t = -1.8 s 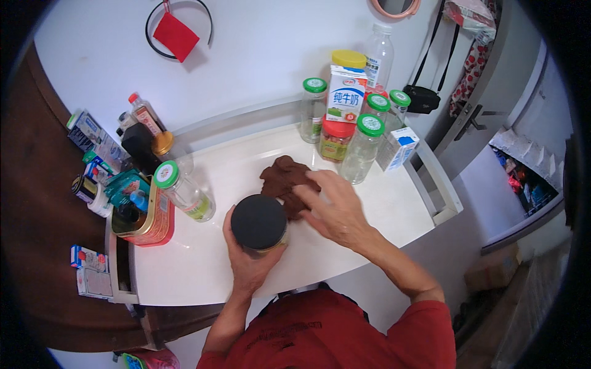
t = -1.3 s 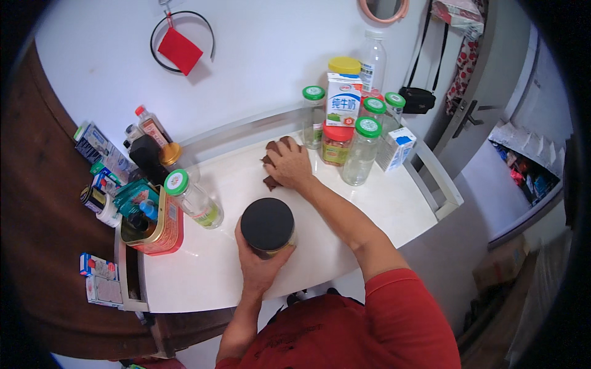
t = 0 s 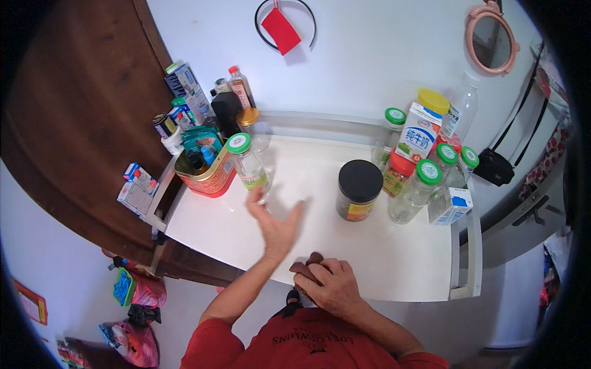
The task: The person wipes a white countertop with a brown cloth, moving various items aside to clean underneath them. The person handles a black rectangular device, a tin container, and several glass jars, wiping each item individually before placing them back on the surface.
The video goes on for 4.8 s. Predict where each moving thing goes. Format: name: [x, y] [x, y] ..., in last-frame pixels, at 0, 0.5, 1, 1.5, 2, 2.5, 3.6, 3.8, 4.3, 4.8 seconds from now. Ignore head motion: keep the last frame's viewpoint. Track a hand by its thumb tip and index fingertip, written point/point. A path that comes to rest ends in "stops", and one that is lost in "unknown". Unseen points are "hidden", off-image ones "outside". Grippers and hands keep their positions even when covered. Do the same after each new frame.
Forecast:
brown cloth: [307, 269] [315, 248] [275, 190] [276, 186] [273, 190] [276, 232] [257, 171] [263, 199] [271, 218] [267, 246]
green-lidded glass jar with label: [249, 165] [253, 164] [257, 179] [263, 198] [258, 201] [237, 187] [258, 217] [263, 223] [238, 178] [243, 183]
left hand: [302, 205]/[258, 183] [276, 177]/[251, 154] [291, 207]/[278, 179] [284, 212]/[277, 180] [272, 213]/[273, 180] [250, 196]/[253, 165] [284, 228]/[282, 177] [286, 234]/[289, 185] [251, 192]/[249, 163] [269, 197]/[248, 166]
right hand: [308, 284]/[304, 277] [316, 242]/[315, 230] [273, 165]/[276, 166] [281, 177]/[289, 157] [277, 179]/[285, 158] [280, 218]/[287, 198] [256, 186]/[250, 169] [265, 179]/[265, 175] [281, 205]/[289, 190] [277, 235]/[273, 227]

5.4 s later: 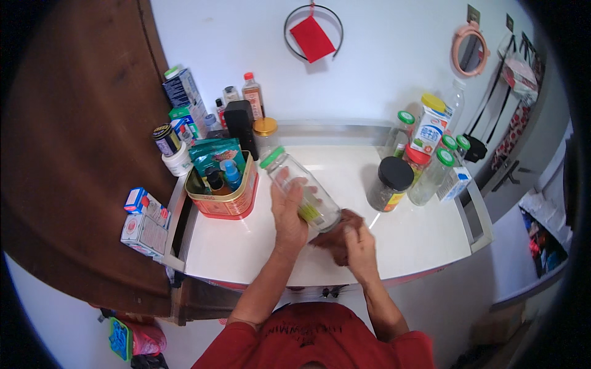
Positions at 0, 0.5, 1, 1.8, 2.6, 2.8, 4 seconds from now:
brown cloth: [337, 236] [343, 246] [377, 238] [374, 239] [374, 238] [375, 238] [380, 234]
black-lidded jar with yellow label: [390, 184] [390, 184] [390, 184] [390, 184] [390, 184] [390, 184] [367, 186]
green-lidded glass jar with label: [301, 190] [295, 187] [303, 159] [292, 127] [286, 134] stops
left hand: [296, 186]/[290, 170] [302, 188]/[282, 170] [318, 161]/[291, 146] [302, 134]/[279, 118] [296, 138]/[271, 119] [298, 139]/[266, 115] [375, 210]/[355, 170]
right hand: [346, 226]/[345, 211] [346, 245]/[346, 226] [381, 235]/[386, 218] [375, 240]/[384, 232] [374, 240]/[384, 235] [374, 239]/[384, 235] [384, 233]/[391, 222]

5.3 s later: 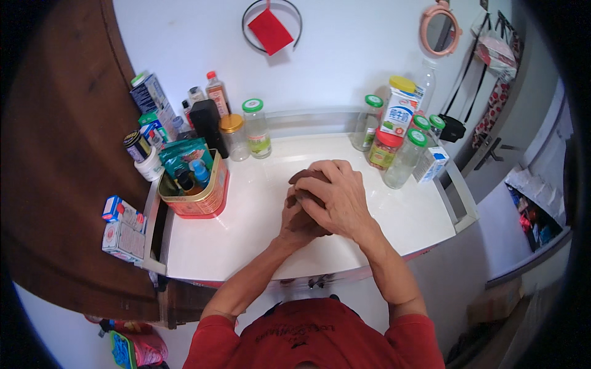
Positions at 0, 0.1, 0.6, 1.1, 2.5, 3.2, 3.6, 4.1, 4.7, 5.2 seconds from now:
brown cloth: [307, 196] [315, 195] [330, 177] [301, 225] [342, 202] [330, 224] [347, 233] [345, 191] [322, 231] [316, 239]
black-lidded jar with yellow label: [309, 212] [320, 210] [317, 201] [289, 182] [301, 206] [291, 191] [283, 186] [306, 211] [285, 186] [255, 165]
left hand: [335, 221]/[326, 187] [336, 222]/[326, 184] [329, 227]/[309, 178] [287, 196]/[286, 170] [301, 226]/[298, 187] [303, 203]/[274, 176] [294, 196]/[268, 169] [295, 230]/[295, 188] [305, 200]/[265, 165] [276, 171]/[234, 156]
right hand: [309, 198]/[304, 187] [309, 183]/[307, 177] [341, 160]/[318, 159] [311, 220]/[318, 197] [337, 189]/[319, 177] [335, 203]/[316, 194] [331, 224]/[333, 201] [319, 194]/[311, 170] [334, 205]/[311, 203] [310, 245]/[307, 227]

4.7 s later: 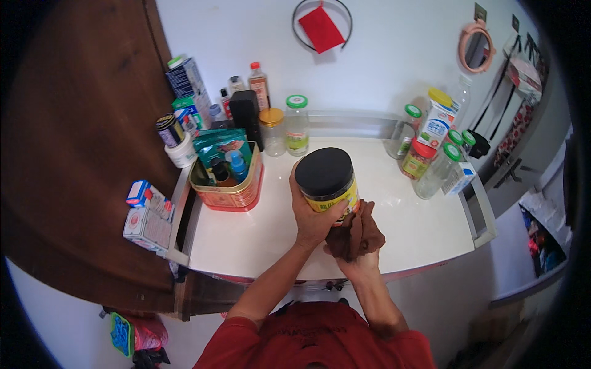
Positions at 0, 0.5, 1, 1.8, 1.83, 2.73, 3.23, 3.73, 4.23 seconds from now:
brown cloth: [356, 234] [347, 241] [338, 245] [337, 250] [338, 250] [418, 235] [455, 189] [424, 161] [396, 221]
black-lidded jar with yellow label: [328, 186] [294, 162] [286, 159] [280, 153] stops
green-lidded clear glass jar: [437, 172] [437, 172] [437, 172] [437, 172] [437, 172] [433, 167] [425, 205] [408, 194] [388, 188]
left hand: [345, 202]/[307, 163] [313, 170]/[272, 150] [300, 169]/[262, 156] [312, 185]/[297, 167] [312, 184]/[298, 168] [431, 188]/[417, 163] [416, 216]/[415, 187] [404, 223]/[397, 185] [378, 185]/[381, 188]
right hand: [370, 210]/[348, 205] [340, 247]/[340, 229] [336, 250]/[337, 230] [340, 251]/[336, 236] [342, 251]/[337, 236] [417, 249]/[421, 236] [451, 202]/[460, 182] [437, 155]/[419, 148] [392, 232]/[404, 204]

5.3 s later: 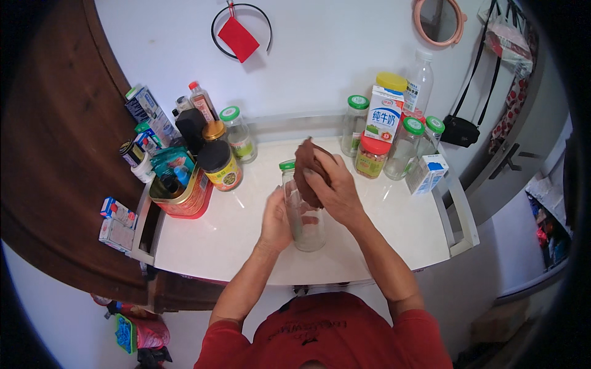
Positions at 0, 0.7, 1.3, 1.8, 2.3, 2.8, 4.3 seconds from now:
brown cloth: [309, 171] [324, 222] [295, 220] [288, 243] [307, 232] [310, 207] [310, 250]
green-lidded clear glass jar: [304, 208] [259, 196] [244, 197] [241, 197] [262, 190] [272, 188] [261, 191]
left hand: [285, 189]/[299, 177] [239, 191]/[262, 172] [223, 190]/[252, 170] [231, 201]/[230, 179] [276, 198]/[265, 172] [286, 192]/[281, 171] [253, 186]/[253, 170]
right hand: [311, 175]/[313, 155] [327, 223]/[324, 196] [296, 227]/[299, 201] [289, 249]/[282, 250] [313, 236]/[314, 203] [317, 208]/[308, 175] [317, 249]/[306, 239]

